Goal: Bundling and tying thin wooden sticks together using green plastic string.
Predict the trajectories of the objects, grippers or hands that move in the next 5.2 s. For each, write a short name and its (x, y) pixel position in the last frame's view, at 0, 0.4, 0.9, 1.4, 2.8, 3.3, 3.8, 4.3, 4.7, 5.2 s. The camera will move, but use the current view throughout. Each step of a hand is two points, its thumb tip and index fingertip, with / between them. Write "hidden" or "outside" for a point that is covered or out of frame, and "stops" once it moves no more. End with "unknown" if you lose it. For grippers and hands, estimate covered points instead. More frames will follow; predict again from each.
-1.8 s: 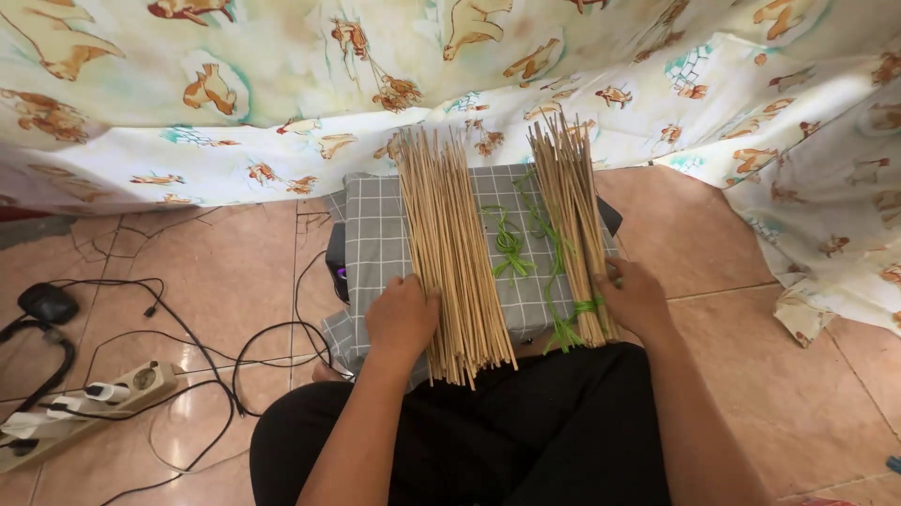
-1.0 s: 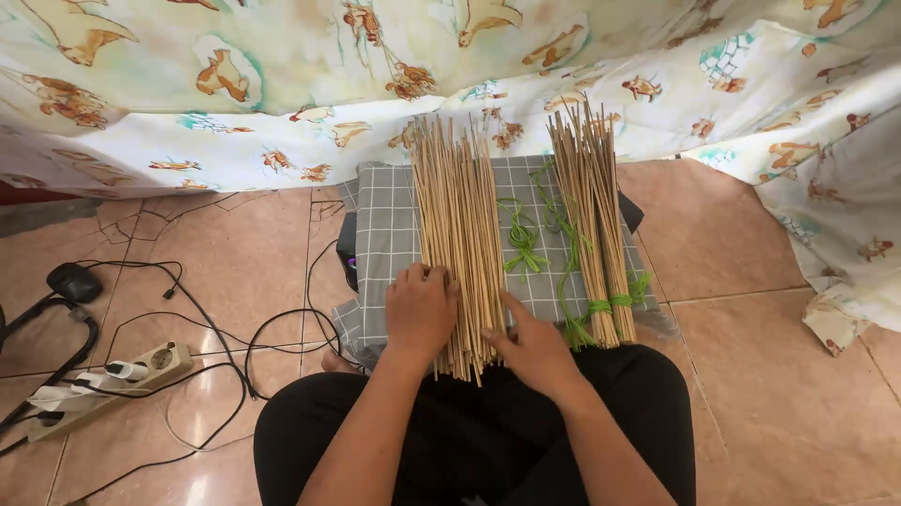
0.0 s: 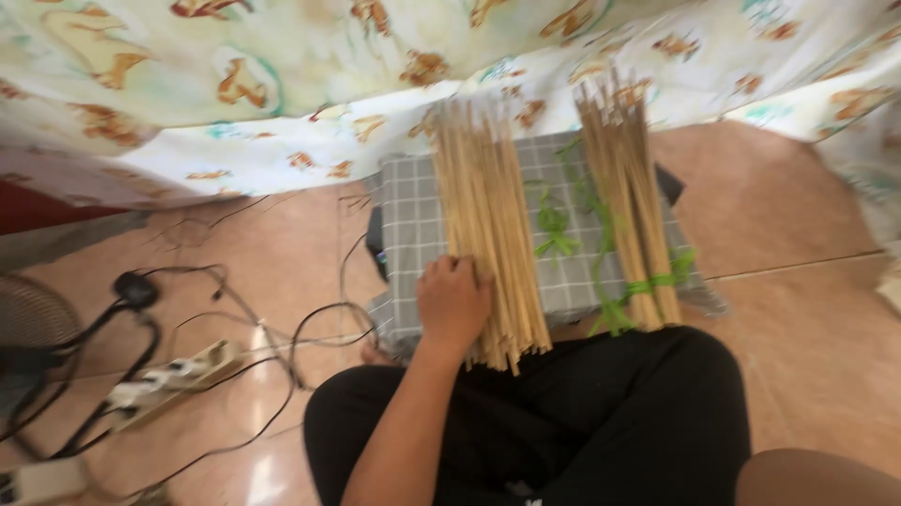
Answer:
bundle of thin wooden sticks: hidden hidden hidden (511, 238) (522, 240) (524, 248) (528, 250) (541, 249) (583, 236) (321, 168)
left hand: (487, 279)/(473, 266) (495, 273)/(478, 260) (495, 270)/(480, 239) (499, 277)/(485, 255) (497, 287)/(501, 259) (504, 287)/(501, 263) (505, 287)/(510, 267) (511, 290)/(508, 270) (521, 263)/(509, 238) (469, 254)/(471, 245)

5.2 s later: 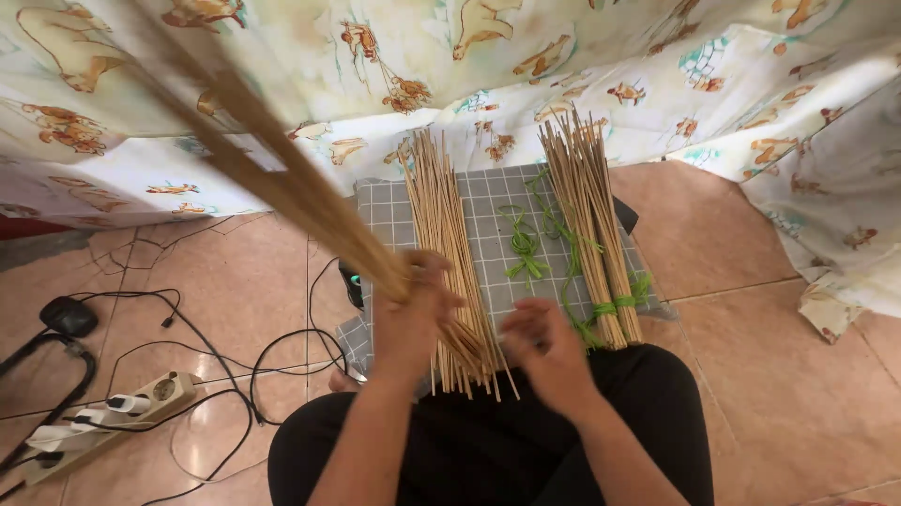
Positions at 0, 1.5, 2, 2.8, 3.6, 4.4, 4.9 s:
bundle of thin wooden sticks: (289, 190) (287, 200) (361, 157) (299, 215) (307, 196) (395, 154) (477, 146)
green plastic string: (524, 249) (524, 249) (524, 249) (524, 249) (524, 249) (511, 241) (540, 280)
single thin wooden stick: hidden (481, 312) (490, 292) hidden hidden hidden hidden
left hand: (437, 275)/(438, 266) (400, 258)/(406, 242) (415, 251)/(420, 250) (427, 266)/(440, 261) (400, 250)/(410, 243) (454, 260)/(463, 260) (494, 272)/(494, 277)
right hand: (507, 351)/(513, 310) (486, 331)/(483, 316) (506, 349)/(511, 323) (502, 334)/(481, 322) (572, 277)/(565, 276) (506, 226)/(509, 216) (547, 251)/(539, 238)

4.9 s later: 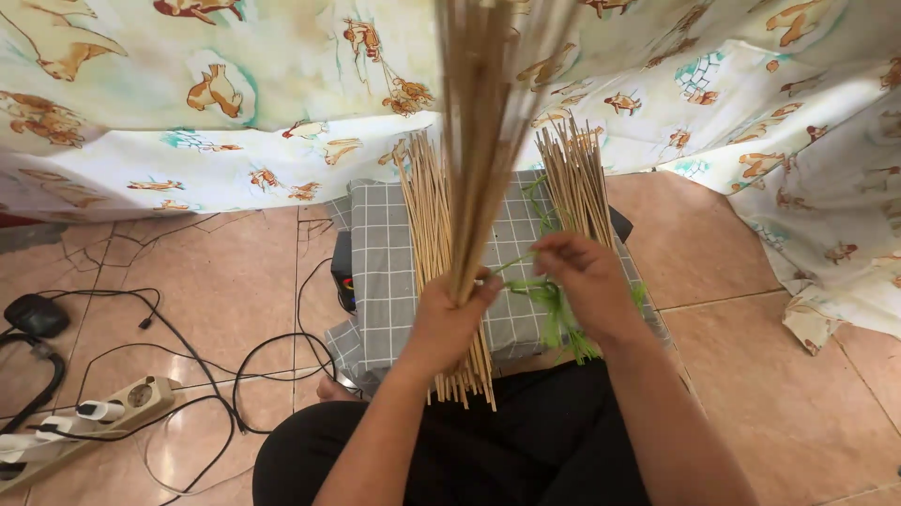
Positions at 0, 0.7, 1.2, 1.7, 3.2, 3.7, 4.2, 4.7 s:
bundle of thin wooden sticks: (479, 155) (284, 189) (312, 159) (363, 169) (322, 160) (340, 155) (317, 161) (318, 160)
green plastic string: (542, 292) (531, 303) (557, 317) (554, 388) (622, 375) stops
small bunch of thin wooden sticks: hidden hidden hidden hidden (482, 294) (477, 295) (484, 278) (489, 272)
left hand: (493, 282)/(492, 287) (374, 268)/(377, 264) (382, 254)/(385, 272) (413, 264)/(417, 277) (399, 259)/(411, 254) stops
right hand: (546, 262)/(538, 248) (656, 351)/(635, 323) unknown

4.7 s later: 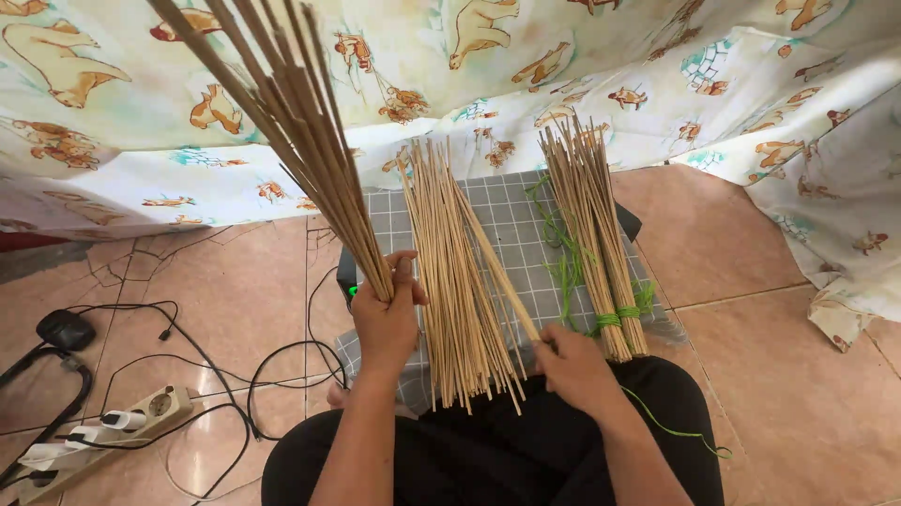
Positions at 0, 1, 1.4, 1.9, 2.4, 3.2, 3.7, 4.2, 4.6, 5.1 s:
bundle of thin wooden sticks: (324, 169) (306, 210) (299, 240) (343, 245) (323, 258) (347, 259) (204, 271) (305, 231) (326, 245) (337, 245)
small bunch of thin wooden sticks: (500, 274) (425, 282) hidden hidden hidden hidden hidden hidden hidden hidden
left hand: (406, 266)/(417, 259) (415, 279)/(424, 250) (402, 272)/(415, 266) (455, 298)/(468, 308) (444, 295)/(470, 312) (458, 301)/(475, 326) (364, 294)/(381, 327) (407, 269)/(416, 307) (426, 276)/(440, 312) (442, 281)/(479, 290)
right hand: (540, 350)/(538, 356) (526, 370)/(511, 361) (504, 360)/(496, 353) (537, 331)/(492, 325) (554, 323)/(504, 316) (589, 311)/(516, 303) (602, 308)/(577, 299) (526, 341)/(515, 330) (526, 340)/(516, 329) (509, 367)/(507, 332)

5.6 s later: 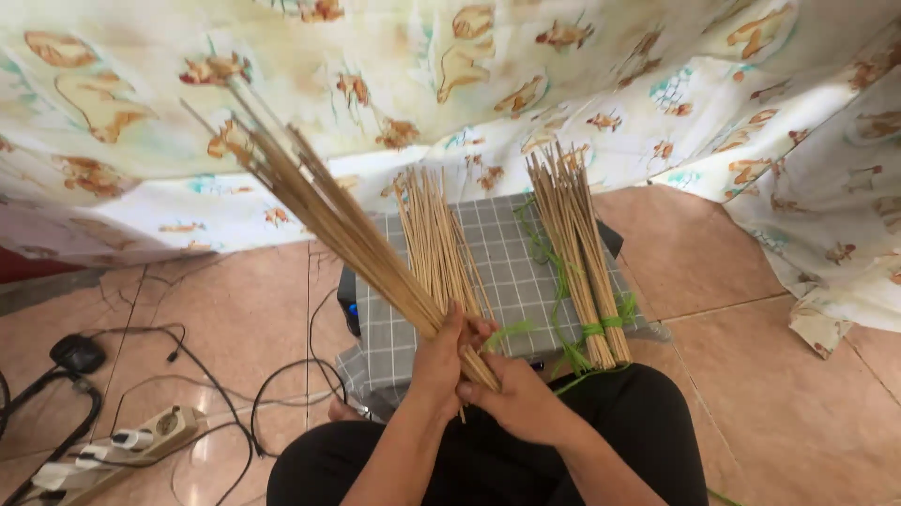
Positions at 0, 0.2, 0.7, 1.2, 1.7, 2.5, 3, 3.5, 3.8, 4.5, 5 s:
bundle of thin wooden sticks: (369, 256) (379, 260) (325, 347) (388, 387) (326, 376) (336, 383) (326, 382) (326, 387) (328, 395) (401, 365) (297, 360)
green plastic string: (563, 382) (563, 382) (563, 382) (603, 351) (528, 337) (553, 311) (529, 312) (529, 309) (530, 312) (519, 272) (509, 283)
left hand: (451, 304)/(471, 323) (466, 329)/(448, 301) (474, 427)/(464, 404) (497, 377)/(478, 361) (491, 410)/(473, 360) (505, 358)/(472, 353) (489, 356)/(456, 350) (485, 357)/(457, 352) (488, 353)/(457, 353) (503, 342)/(494, 344) (447, 312)/(436, 317)
right hand: (470, 393)/(466, 391) (490, 390)/(491, 390) (490, 419)/(491, 396) (613, 332)/(496, 309) (545, 319)/(523, 315) (610, 332)/(646, 287) (530, 346)/(524, 337) (588, 335)/(591, 314) (525, 359)/(559, 296) (509, 369)/(501, 323) (541, 397)/(537, 375)

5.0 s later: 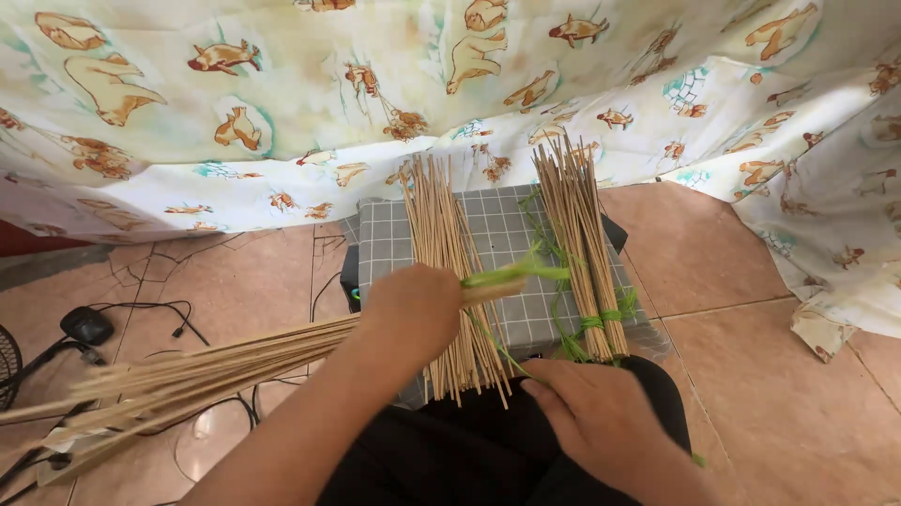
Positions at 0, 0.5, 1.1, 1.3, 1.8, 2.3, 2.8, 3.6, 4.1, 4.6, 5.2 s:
bundle of thin wooden sticks: (296, 349) (321, 370) (314, 368) (302, 344) (307, 346) (295, 372) (303, 374) (353, 375) (307, 371) (407, 386) (397, 435)
green plastic string: (500, 278) (525, 316) (514, 316) (509, 340) (506, 342) (490, 316) (498, 316) (562, 389) (525, 385) (475, 298) (521, 385)
left hand: (443, 306)/(433, 311) (471, 339)/(459, 339) (463, 330)/(456, 331) (464, 339)/(456, 345) (462, 344)/(456, 347) (450, 327)/(441, 331) (453, 335)/(445, 330) (505, 375)/(496, 381) (479, 369)/(469, 375) (476, 316)/(465, 302) (529, 405)/(488, 441)
right hand: (531, 391)/(528, 369) (508, 375)/(490, 375) (500, 398)/(488, 400) (551, 371)/(544, 360) (547, 403)/(545, 398) (510, 420)/(506, 418) (508, 412)/(510, 417) (539, 322)/(531, 318) (548, 344)/(539, 344) (510, 387)/(505, 384) (499, 352)/(510, 359)

